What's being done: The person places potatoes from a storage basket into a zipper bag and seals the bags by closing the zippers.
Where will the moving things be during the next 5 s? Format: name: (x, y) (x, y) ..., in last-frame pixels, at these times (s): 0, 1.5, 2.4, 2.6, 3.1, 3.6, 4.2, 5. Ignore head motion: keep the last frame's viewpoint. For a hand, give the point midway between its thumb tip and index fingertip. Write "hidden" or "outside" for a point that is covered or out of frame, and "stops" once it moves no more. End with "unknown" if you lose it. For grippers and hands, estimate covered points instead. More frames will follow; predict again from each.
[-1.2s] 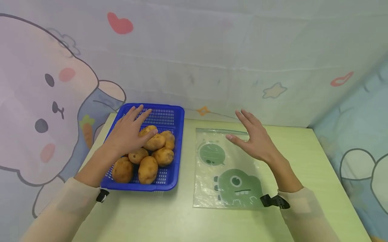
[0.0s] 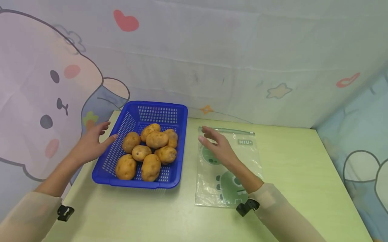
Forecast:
clear zipper bag with green dinosaur: (230, 167) (230, 167) (230, 167) (230, 167) (230, 167) (224, 166) (227, 172) (243, 167)
right hand: (199, 132) (179, 146) (212, 128) (217, 127) (219, 128) (220, 130) (223, 134) (219, 136)

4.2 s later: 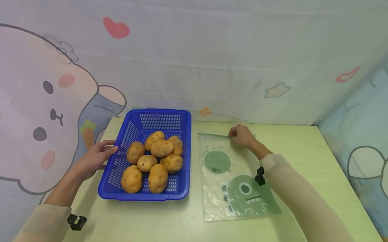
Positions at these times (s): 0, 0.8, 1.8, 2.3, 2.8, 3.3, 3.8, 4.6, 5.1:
clear zipper bag with green dinosaur: (236, 175) (253, 170) (250, 166) (250, 167) (249, 167) (249, 167) (249, 167) (251, 166) (251, 163)
right hand: (228, 136) (225, 139) (213, 156) (211, 157) (209, 157) (210, 158) (211, 160) (216, 155) (221, 145)

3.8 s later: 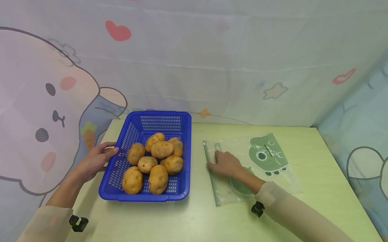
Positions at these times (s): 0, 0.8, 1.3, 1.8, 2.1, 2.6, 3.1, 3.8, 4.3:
clear zipper bag with green dinosaur: (249, 168) (251, 167) (251, 164) (250, 164) (249, 162) (245, 162) (236, 162) (225, 163) (223, 159)
left hand: (122, 145) (123, 145) (122, 144) (122, 145) (122, 144) (126, 129) (178, 134) (194, 145) (193, 139)
right hand: (211, 162) (215, 156) (220, 147) (220, 146) (220, 146) (216, 145) (209, 144) (201, 148) (212, 140)

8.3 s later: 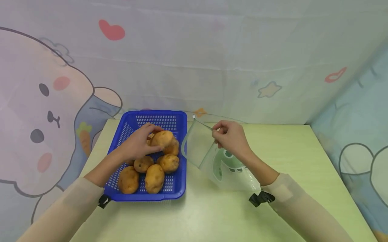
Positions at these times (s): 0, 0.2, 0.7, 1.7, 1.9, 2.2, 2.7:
oblong pale potato: (162, 140) (178, 129) (202, 144) (213, 156) stops
rounded spotted potato: (169, 163) (169, 163) (169, 163) (169, 163) (169, 162) (169, 156) (193, 141)
left hand: (165, 138) (180, 130) (202, 144) (170, 156) (171, 160) (171, 154) (192, 140)

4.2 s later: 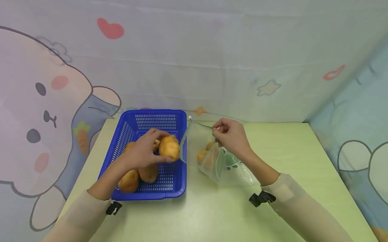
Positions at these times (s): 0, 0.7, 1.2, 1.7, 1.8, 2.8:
large oval potato: (169, 149) (198, 151) stops
potato with dark eye: (149, 172) (149, 172) (149, 172) (152, 163) (159, 151) (214, 138)
left hand: (171, 147) (192, 139) (159, 157) (158, 156) (163, 147) (197, 129)

